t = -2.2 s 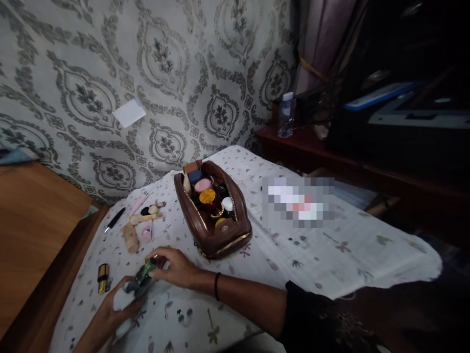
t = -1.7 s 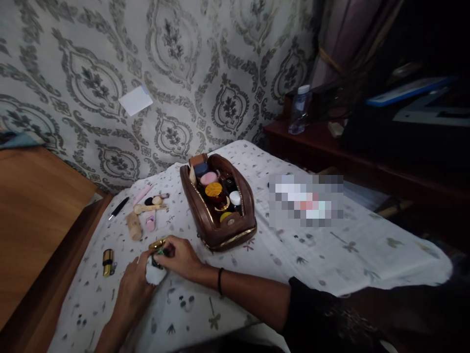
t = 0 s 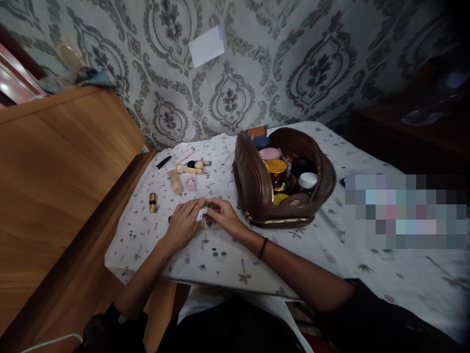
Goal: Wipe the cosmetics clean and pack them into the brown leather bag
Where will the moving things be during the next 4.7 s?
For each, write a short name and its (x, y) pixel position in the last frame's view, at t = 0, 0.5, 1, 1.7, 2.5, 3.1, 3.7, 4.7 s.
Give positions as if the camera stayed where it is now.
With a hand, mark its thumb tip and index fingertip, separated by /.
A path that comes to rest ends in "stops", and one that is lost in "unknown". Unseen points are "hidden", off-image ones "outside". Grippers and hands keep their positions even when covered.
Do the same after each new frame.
green spray bottle: (203, 213) (191, 212) (188, 212) (195, 211) (188, 209) (188, 209) (195, 208) (192, 204)
white wipe: (201, 213) (174, 225) (161, 215) (186, 223) (172, 224) (196, 220) (179, 214) (197, 216)
left hand: (195, 217)/(205, 199) (165, 228)/(176, 211) (162, 218)/(166, 208) (175, 226)/(187, 215) (168, 228)/(170, 220) (185, 222)/(199, 217) (171, 220)/(180, 211) (187, 223)/(199, 216)

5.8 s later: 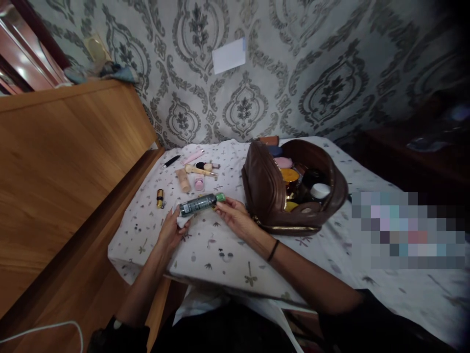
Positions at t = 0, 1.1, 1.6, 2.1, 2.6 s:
green spray bottle: (201, 204) (213, 232) (215, 224) (429, 103) (316, 128)
white wipe: (181, 219) (211, 212) (193, 209) (197, 214) (200, 217)
left hand: (184, 203)/(183, 209) (213, 208)/(215, 206) (200, 191)/(196, 185) unknown
right hand: (216, 203)/(219, 199) (200, 230)/(207, 191) (207, 242)/(206, 202) (447, 95)/(438, 78) (315, 117)/(323, 106)

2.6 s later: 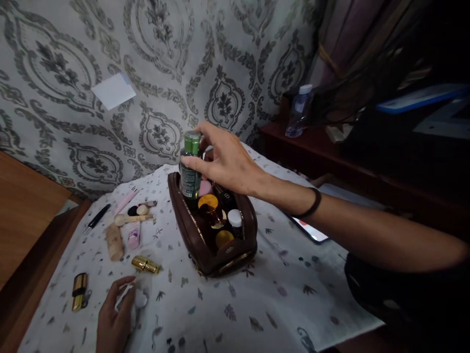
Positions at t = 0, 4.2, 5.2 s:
black cosmetic tube with silver cap: (98, 217) (98, 218) (108, 282)
left hand: (135, 284)/(133, 280) (92, 228)/(86, 225) (92, 332)/(100, 308)

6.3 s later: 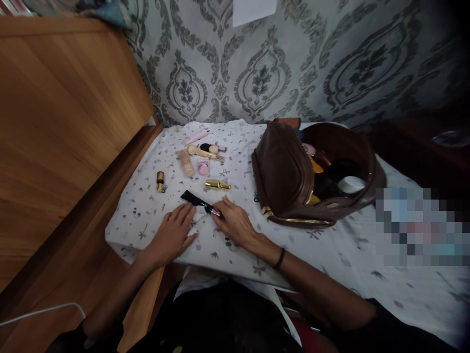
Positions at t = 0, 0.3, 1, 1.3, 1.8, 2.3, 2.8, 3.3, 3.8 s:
white wipe: (197, 213) (197, 214) (190, 200) (182, 200) (204, 202) (184, 197) (182, 195) (219, 208) (189, 194)
black cosmetic tube with silver cap: (200, 203) (200, 204) (204, 206) (201, 204) (209, 207) (202, 205) (200, 202) (200, 198) (205, 201)
left hand: (193, 231)/(197, 210) (184, 223)/(198, 213) (183, 206)/(194, 198) (175, 204)/(184, 200) (191, 210)/(201, 197) (178, 204)/(187, 194) (173, 202)/(184, 191) (203, 213)/(216, 200) (183, 200)/(192, 190)
right hand: (215, 214)/(213, 212) (217, 215)/(218, 214) (217, 214)/(219, 216) (216, 212)/(219, 215) (217, 211)/(218, 214) (216, 212)/(217, 215) (217, 209)/(217, 212) (221, 208)/(220, 214) (220, 206)/(217, 210)

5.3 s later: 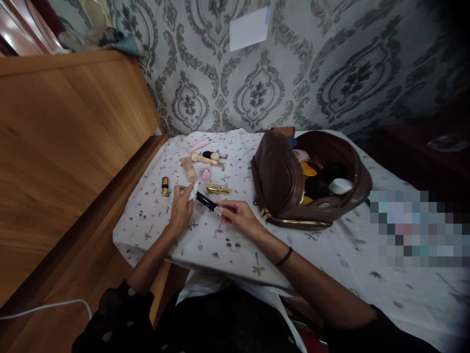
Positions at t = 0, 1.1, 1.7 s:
white wipe: (192, 192) (221, 205) (212, 215)
black cosmetic tube with silver cap: (206, 201) (215, 179) (234, 203)
left hand: (189, 198)/(194, 184) (221, 196)/(224, 195) (222, 219)/(225, 207)
right hand: (216, 209)/(213, 207) (223, 202)/(219, 192) (240, 199)/(238, 191)

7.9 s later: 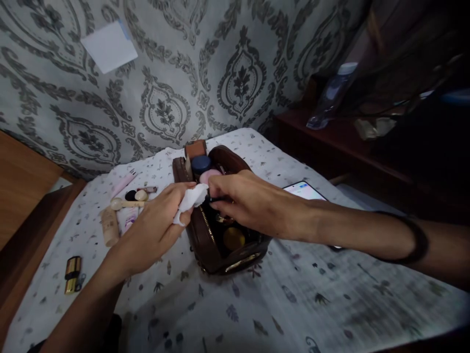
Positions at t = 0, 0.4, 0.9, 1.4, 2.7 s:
white wipe: (191, 200) (177, 197) (119, 229) (77, 240) hidden
slim pink cosmetic tube: (123, 183) (123, 183) (123, 183) (123, 183) (110, 166)
left hand: (189, 207)/(196, 200) (182, 203)/(191, 187) (129, 231)/(134, 227) (86, 243)/(88, 237) (115, 180)/(110, 178)
right hand: (216, 203)/(210, 204) (211, 201)/(211, 203) (215, 194)/(220, 202) (192, 332)/outside (162, 318)/(156, 320)

